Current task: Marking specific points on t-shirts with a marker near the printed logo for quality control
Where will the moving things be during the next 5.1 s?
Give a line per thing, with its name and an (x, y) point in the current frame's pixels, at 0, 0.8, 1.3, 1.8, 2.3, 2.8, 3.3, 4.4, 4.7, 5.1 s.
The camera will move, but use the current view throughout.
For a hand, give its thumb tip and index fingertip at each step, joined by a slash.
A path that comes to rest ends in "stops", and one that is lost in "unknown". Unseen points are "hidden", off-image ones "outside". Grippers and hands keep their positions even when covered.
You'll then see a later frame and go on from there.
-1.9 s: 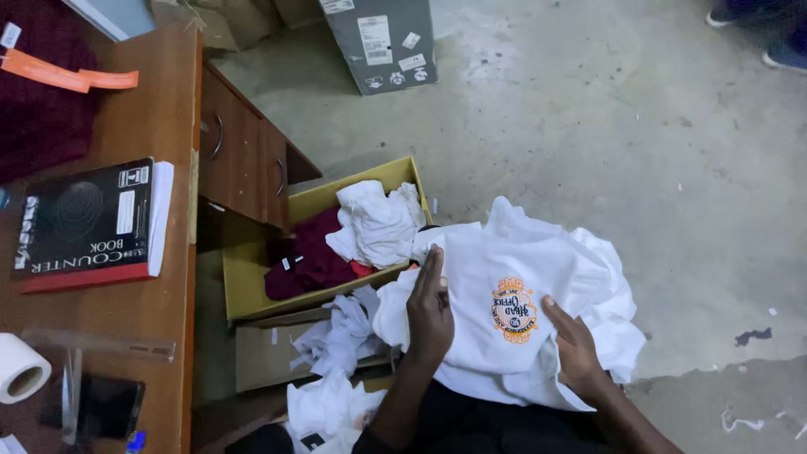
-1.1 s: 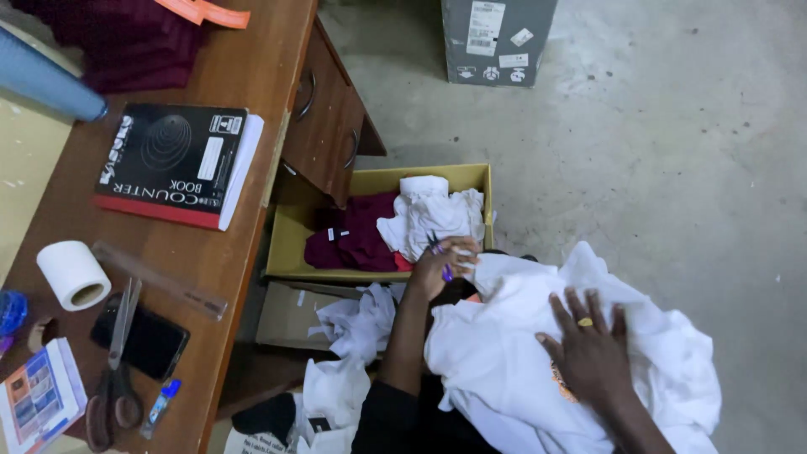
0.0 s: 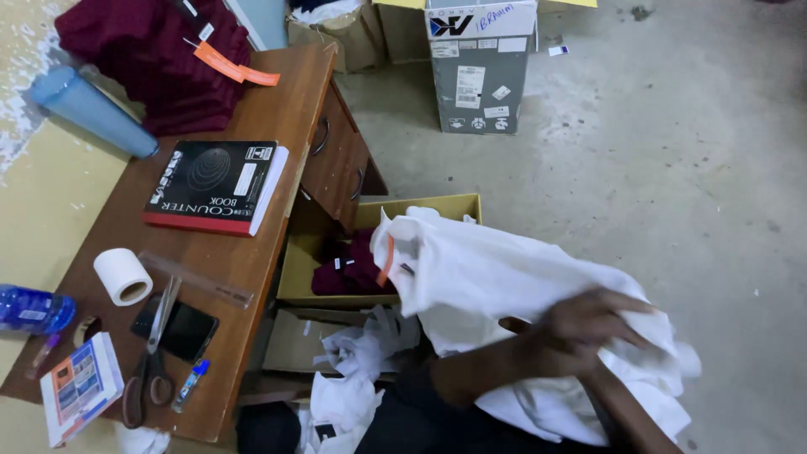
purple thread snips: hidden hidden (597, 428) (497, 297) (445, 329) (442, 305) (471, 318) (542, 392) (521, 377) (525, 346)
white polo shirt with orange logo: (517, 284) (561, 348) (534, 364) (554, 363) (549, 359) (546, 348) (557, 343) (556, 331) (551, 338) (555, 338)
left hand: (575, 307)/(595, 307) (476, 302)/(470, 301) outside (501, 306)/(505, 287) (475, 329)/(470, 336) (460, 301)/(456, 309) (492, 316)/(491, 324) (557, 382)/(552, 357) (549, 373)/(543, 377) (534, 363)/(523, 316)
right hand: (579, 302)/(593, 280) (658, 371)/(644, 384) (612, 393)/(588, 400) (583, 367)/(566, 367) (582, 389)/(578, 345) (586, 347)/(568, 328) (594, 372)/(596, 348) (579, 364)/(575, 341) (571, 378)/(566, 356) (582, 369)/(578, 340)

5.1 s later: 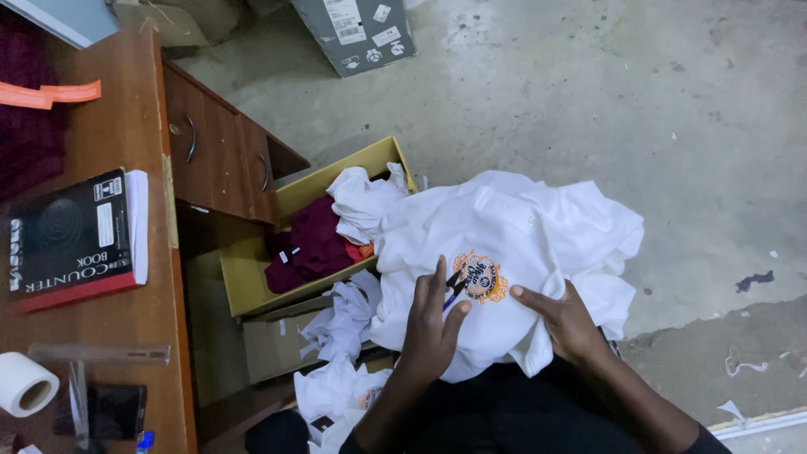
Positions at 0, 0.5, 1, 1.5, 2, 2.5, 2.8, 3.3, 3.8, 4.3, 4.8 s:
purple thread snips: (454, 290) (477, 310) (478, 310) (479, 310) (468, 339) (471, 326) (467, 319) (469, 314) (469, 315) (478, 315) (466, 327)
left hand: (467, 304)/(443, 261) (475, 316)/(475, 294) (474, 319)/(476, 294) (476, 316)/(476, 291) (476, 336)/(467, 310) (477, 330)/(465, 303) (471, 327)/(462, 302) (470, 323)/(463, 301) (472, 326)/(462, 303) (482, 325)/(472, 300) (473, 332)/(463, 302)
right hand: (512, 293)/(508, 261) (510, 292)/(504, 262) (508, 298)/(500, 270) (512, 299)/(506, 266) (526, 315)/(509, 287) (528, 333)/(529, 319) (522, 336)/(523, 319) (520, 318)/(499, 309) (525, 318)/(512, 308) (521, 297)/(498, 290) (514, 293)/(496, 287)

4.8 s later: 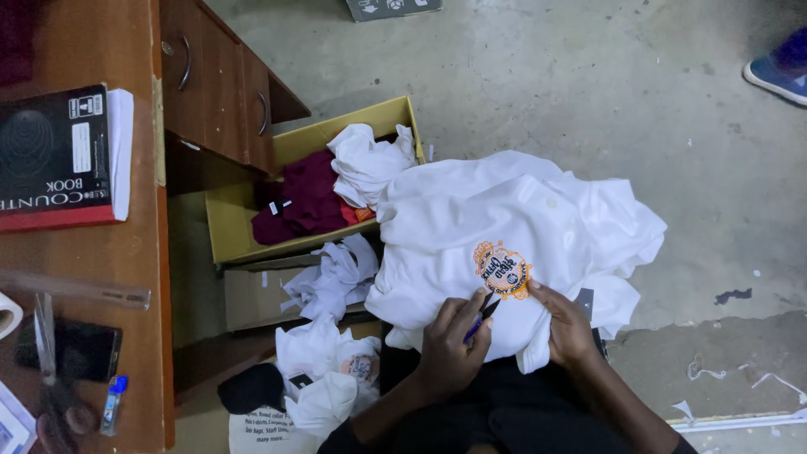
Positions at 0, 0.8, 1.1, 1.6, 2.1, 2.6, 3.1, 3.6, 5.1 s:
purple thread snips: (482, 317) (487, 313) (488, 307) (488, 311) (488, 311) (488, 308) (496, 306) (496, 298) (483, 284)
left hand: (487, 322)/(482, 290) (490, 321)/(484, 291) (486, 317)/(485, 291) (488, 322)/(483, 293) (489, 322)/(486, 292) (486, 318)/(484, 293) (491, 315)/(490, 291) (493, 305)/(498, 284) (481, 286)/(506, 277)
right hand: (530, 286)/(510, 276) (529, 294)/(507, 281) (531, 293)/(507, 282) (532, 293)/(512, 285) (531, 293)/(509, 283) (531, 293)/(513, 285) (527, 296)/(529, 266) (525, 301)/(539, 258) (524, 298)/(539, 259)

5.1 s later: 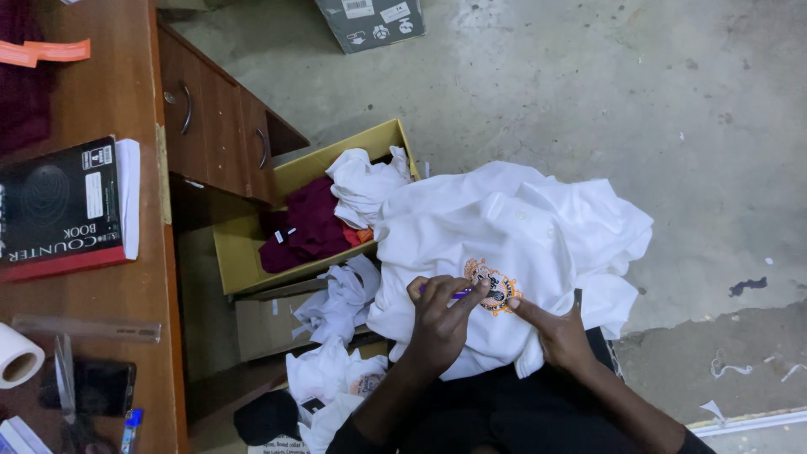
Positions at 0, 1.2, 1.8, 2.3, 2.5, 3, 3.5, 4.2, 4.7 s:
purple thread snips: (468, 293) (456, 299) (461, 305) (457, 305) (459, 305) (458, 297) (468, 296) (462, 297) (455, 296)
left hand: (466, 294)/(488, 283) (463, 298)/(466, 284) (463, 312)/(462, 286) (463, 312)/(460, 288) (468, 310)/(465, 288) (459, 300)/(463, 285) (461, 296)/(467, 288) (461, 303)/(466, 282) (454, 300)/(462, 279)
right hand: (510, 303)/(524, 265) (508, 306)/(495, 278) (523, 302)/(502, 296) (527, 299)/(496, 293) (525, 296)/(492, 291) (521, 291)/(493, 287) (522, 295)/(495, 290) stops

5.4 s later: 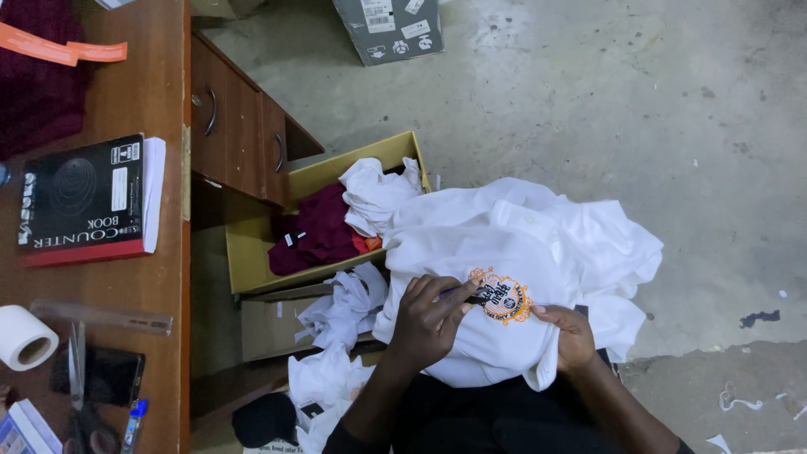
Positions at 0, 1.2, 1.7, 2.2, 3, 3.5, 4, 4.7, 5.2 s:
purple thread snips: (469, 299) (475, 299) (477, 301) (435, 286) (482, 302) (465, 282) (450, 265) (362, 203) (342, 195)
white polo shirt with orange logo: (498, 282) (500, 284) (499, 284) (499, 276) (501, 276) (491, 272) (502, 273) (478, 242) (470, 239)
white polo shirt with orange logo: (378, 194) (378, 194) (378, 194) (378, 194) (378, 194) (378, 194) (378, 194) (378, 189) (345, 167)
left hand: (466, 303)/(476, 282) (474, 303)/(476, 280) (475, 298)/(483, 286) (447, 289)/(446, 262) (479, 324)/(496, 311) (478, 279)/(503, 259) (453, 269)/(463, 243) (366, 198)/(367, 188) (353, 187)/(352, 176)
right hand: (536, 310)/(512, 306) (537, 310)/(513, 304) (541, 323)/(533, 313) (541, 293)/(509, 287) (521, 287)/(499, 275) (516, 306)/(510, 277) (566, 280)/(579, 260) (483, 264)/(483, 228) (476, 231)/(463, 227)

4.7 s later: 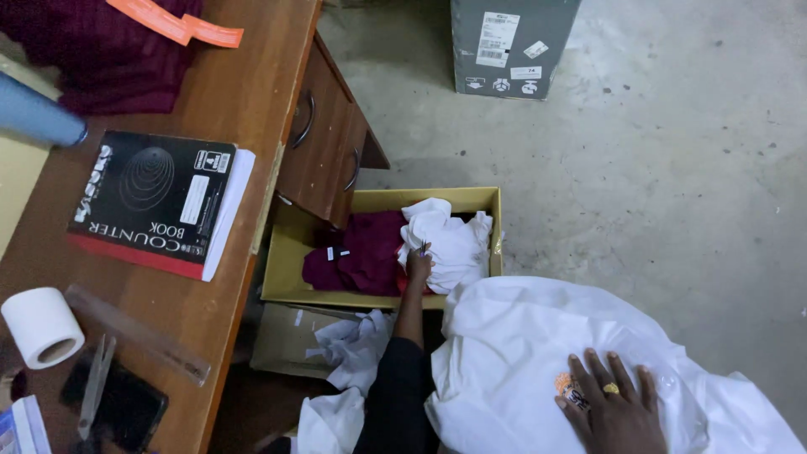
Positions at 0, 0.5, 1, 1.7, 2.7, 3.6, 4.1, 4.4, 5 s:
purple thread snips: (422, 251) (418, 259) (425, 313) (442, 433) (577, 451) outside outside outside outside
white polo shirt with orange logo: (561, 372) (570, 391) hidden hidden hidden hidden hidden hidden hidden
white polo shirt with orange logo: (446, 245) (435, 233) (571, 415) outside outside (576, 415) outside outside outside
left hand: (429, 248)/(432, 236) (433, 255)/(435, 240) outside (480, 451)/(462, 448) outside/(607, 448) outside outside outside outside
right hand: (560, 401)/(573, 358) (584, 389)/(563, 369) (645, 445)/(643, 425) outside outside outside outside/(657, 449) outside outside/(634, 446)

